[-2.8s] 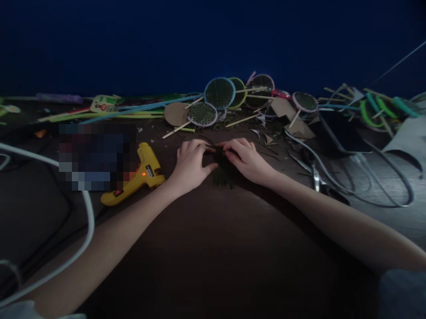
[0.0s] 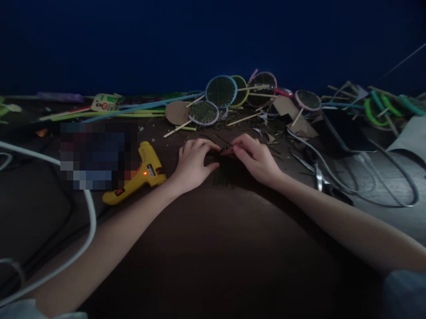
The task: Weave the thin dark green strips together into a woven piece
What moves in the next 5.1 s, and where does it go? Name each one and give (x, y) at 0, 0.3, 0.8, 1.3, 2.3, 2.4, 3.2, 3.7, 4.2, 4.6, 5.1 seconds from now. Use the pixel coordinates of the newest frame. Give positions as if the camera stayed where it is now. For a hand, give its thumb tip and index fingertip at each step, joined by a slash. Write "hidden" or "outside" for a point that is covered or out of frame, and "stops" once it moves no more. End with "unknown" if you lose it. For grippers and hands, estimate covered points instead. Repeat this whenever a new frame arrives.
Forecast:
left hand: (214, 163)/(218, 152) (216, 163)/(218, 151) (214, 162)/(218, 152) (216, 164)/(219, 150) (215, 165)/(220, 152) (215, 165)/(220, 152) (218, 168)/(219, 159) (218, 168)/(221, 160) (218, 167)/(218, 162) stops
right hand: (235, 148)/(233, 151) (237, 144)/(233, 145) (231, 153)/(232, 155) (230, 153)/(235, 157) (227, 163)/(233, 163) (227, 164)/(233, 163) (227, 161)/(233, 160) (227, 162)/(233, 161) (226, 157)/(232, 160) (229, 149)/(227, 152) (225, 157)/(224, 147)

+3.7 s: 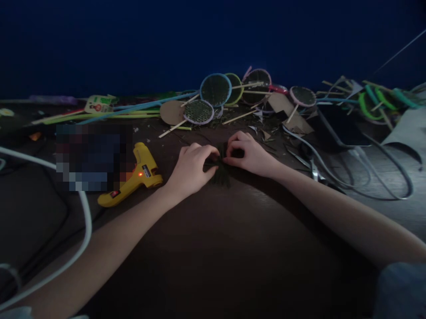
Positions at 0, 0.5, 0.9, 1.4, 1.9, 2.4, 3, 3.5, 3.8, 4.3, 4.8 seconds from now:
right hand: (223, 161)/(229, 160) (221, 156)/(227, 159) (224, 148)/(222, 151) (221, 156)/(219, 146) (226, 154)/(220, 146) (227, 154)/(217, 140) (231, 150)/(219, 142) (225, 157)/(219, 153) (225, 159)/(224, 162) (225, 168)/(222, 172) (226, 166)/(222, 170)

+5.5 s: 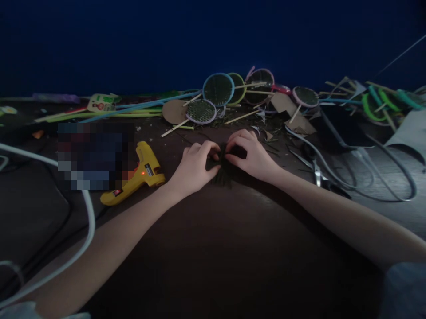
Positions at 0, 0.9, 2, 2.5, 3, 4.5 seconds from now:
right hand: (227, 156)/(228, 154) (230, 157)/(237, 157) (229, 158)/(236, 159) (229, 153)/(237, 156) (226, 150)/(229, 153) (229, 157)/(237, 159)

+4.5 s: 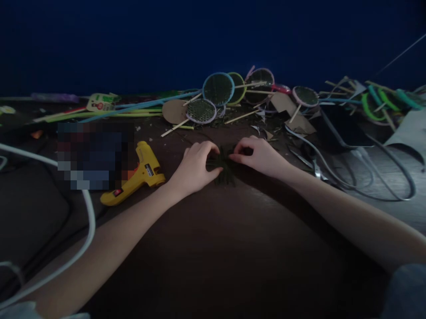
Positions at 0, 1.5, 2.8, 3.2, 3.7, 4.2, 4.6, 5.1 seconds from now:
right hand: (230, 157)/(237, 159) (224, 152)/(225, 157) (237, 147)/(224, 150) (231, 148)/(237, 154) (225, 144)/(227, 151) (222, 139)/(229, 150) (225, 143)/(226, 150) (222, 152)/(222, 154)

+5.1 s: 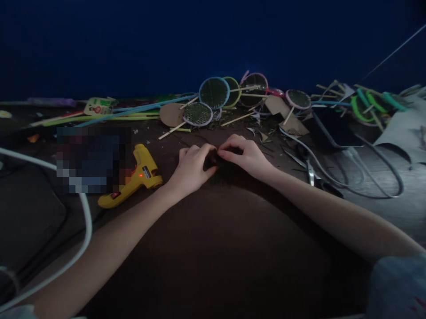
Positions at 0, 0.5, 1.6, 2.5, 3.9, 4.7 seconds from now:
left hand: (213, 167)/(215, 153) (216, 166)/(214, 161) (213, 167)/(214, 150) (214, 167)/(215, 153) (215, 164)/(214, 164) (214, 166)/(215, 164)
right hand: (218, 154)/(218, 156) (222, 152)/(224, 154) (220, 158)/(222, 160) (224, 162)/(226, 164) (221, 161)/(221, 162) (221, 162)/(219, 166)

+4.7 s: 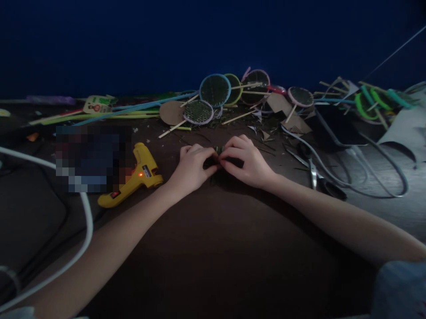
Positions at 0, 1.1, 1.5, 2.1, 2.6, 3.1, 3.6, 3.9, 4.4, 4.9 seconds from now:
right hand: (223, 161)/(220, 164) (226, 153)/(218, 146) (230, 152)/(221, 145) (224, 154)/(221, 146) (225, 156)/(222, 148) (225, 156)/(222, 149) (225, 155)/(222, 149) (224, 154)/(223, 149) (224, 154)/(223, 149) (226, 157)/(229, 156)

